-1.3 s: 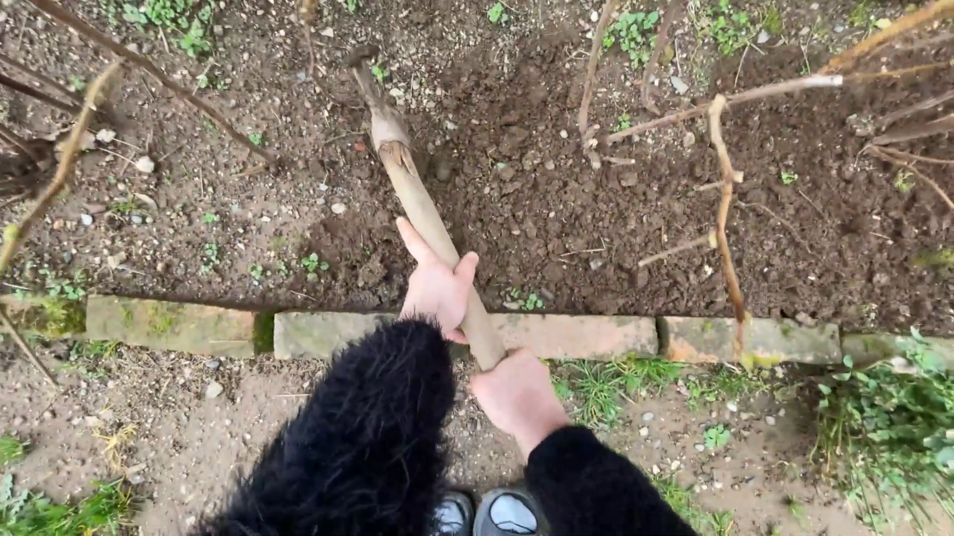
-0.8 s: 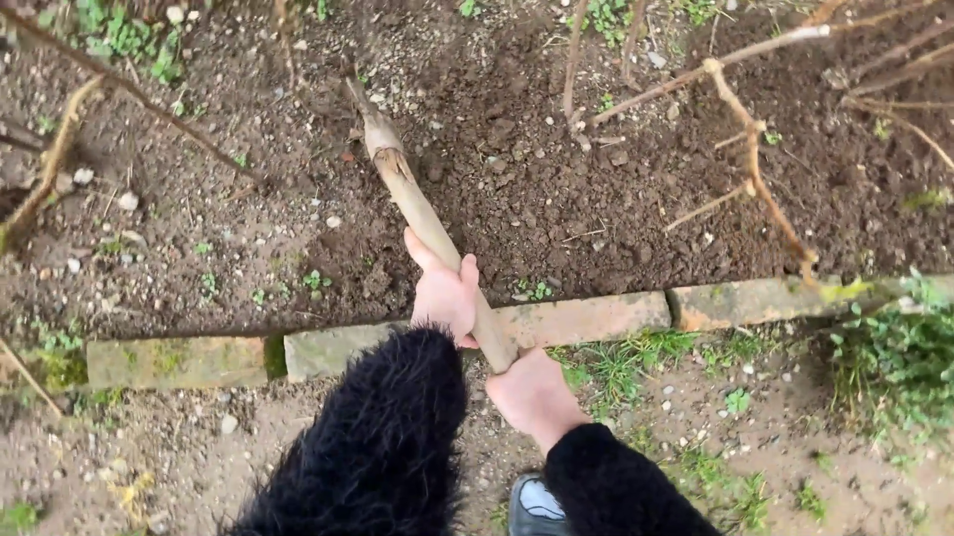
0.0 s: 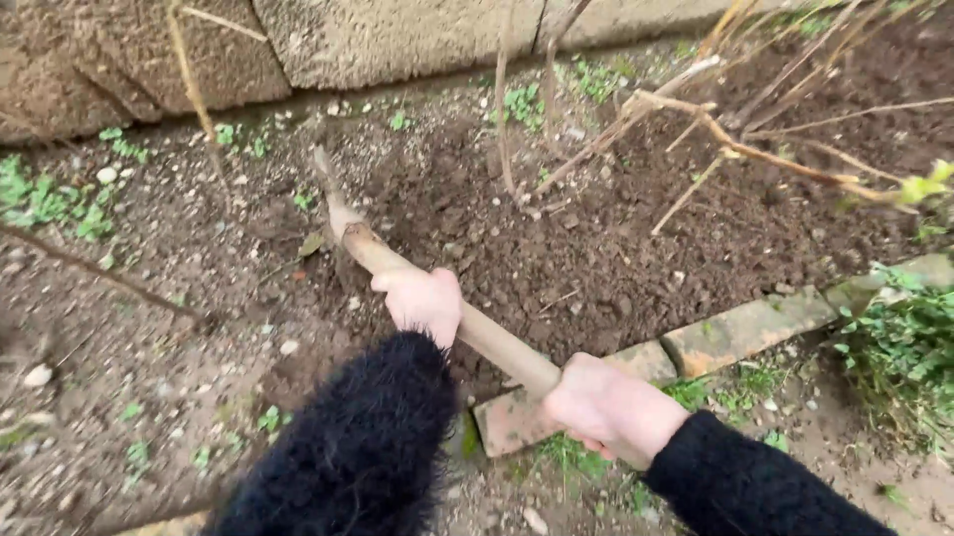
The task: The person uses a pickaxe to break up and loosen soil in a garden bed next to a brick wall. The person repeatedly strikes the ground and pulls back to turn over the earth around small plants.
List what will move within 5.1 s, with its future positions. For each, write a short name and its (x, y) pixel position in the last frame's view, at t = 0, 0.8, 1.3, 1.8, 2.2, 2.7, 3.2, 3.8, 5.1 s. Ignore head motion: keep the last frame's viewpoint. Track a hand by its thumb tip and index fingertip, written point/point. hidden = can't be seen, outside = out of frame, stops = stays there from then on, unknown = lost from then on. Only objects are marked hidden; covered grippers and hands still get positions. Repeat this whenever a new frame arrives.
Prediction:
wooden-handled pickaxe: (410, 283) (394, 194) (391, 237) (423, 198) (429, 213) (467, 216) (465, 198) (417, 209) (352, 204)
left hand: (443, 280)/(395, 286) (389, 261)/(402, 223) (409, 273)/(425, 257) (451, 258)/(455, 217) (458, 241)/(461, 232) (487, 249)/(498, 239) (476, 225)/(484, 220) (435, 215)/(438, 216) (363, 230)/(376, 214)
right hand: (560, 426)/(581, 443) (442, 307)/(455, 320) (467, 357)/(487, 359) (479, 315)/(491, 326) (495, 343)/(505, 350) (509, 353)/(515, 365) (471, 310)/(484, 314) (467, 312)/(468, 327) (410, 319)/(419, 325)

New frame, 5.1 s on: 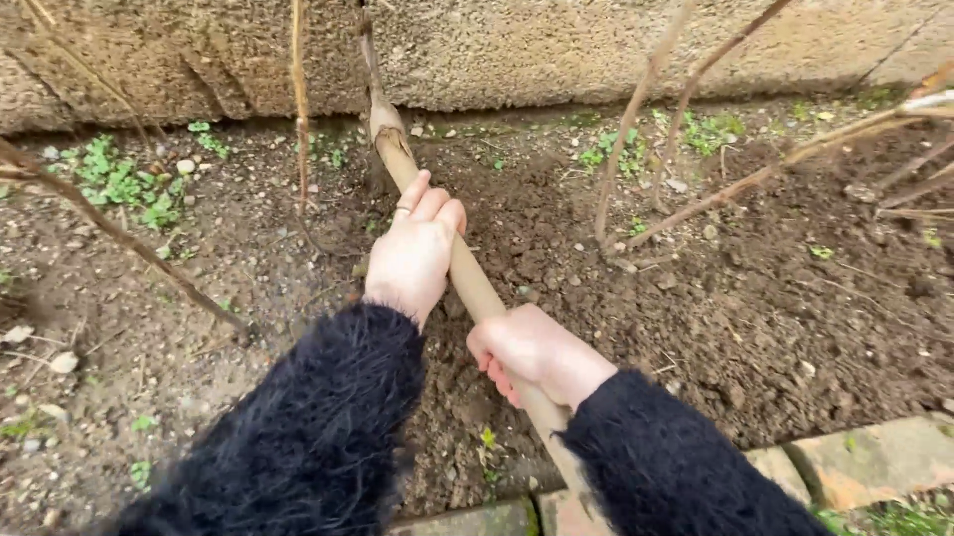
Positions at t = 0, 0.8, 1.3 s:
wooden-handled pickaxe: (432, 220) (393, 237) (490, 217)
left hand: (434, 252)/(454, 236) (403, 259)/(419, 241) (477, 244)/(495, 233)
right hand: (479, 362)/(487, 371) (454, 334)/(490, 321) (551, 350)/(547, 367)

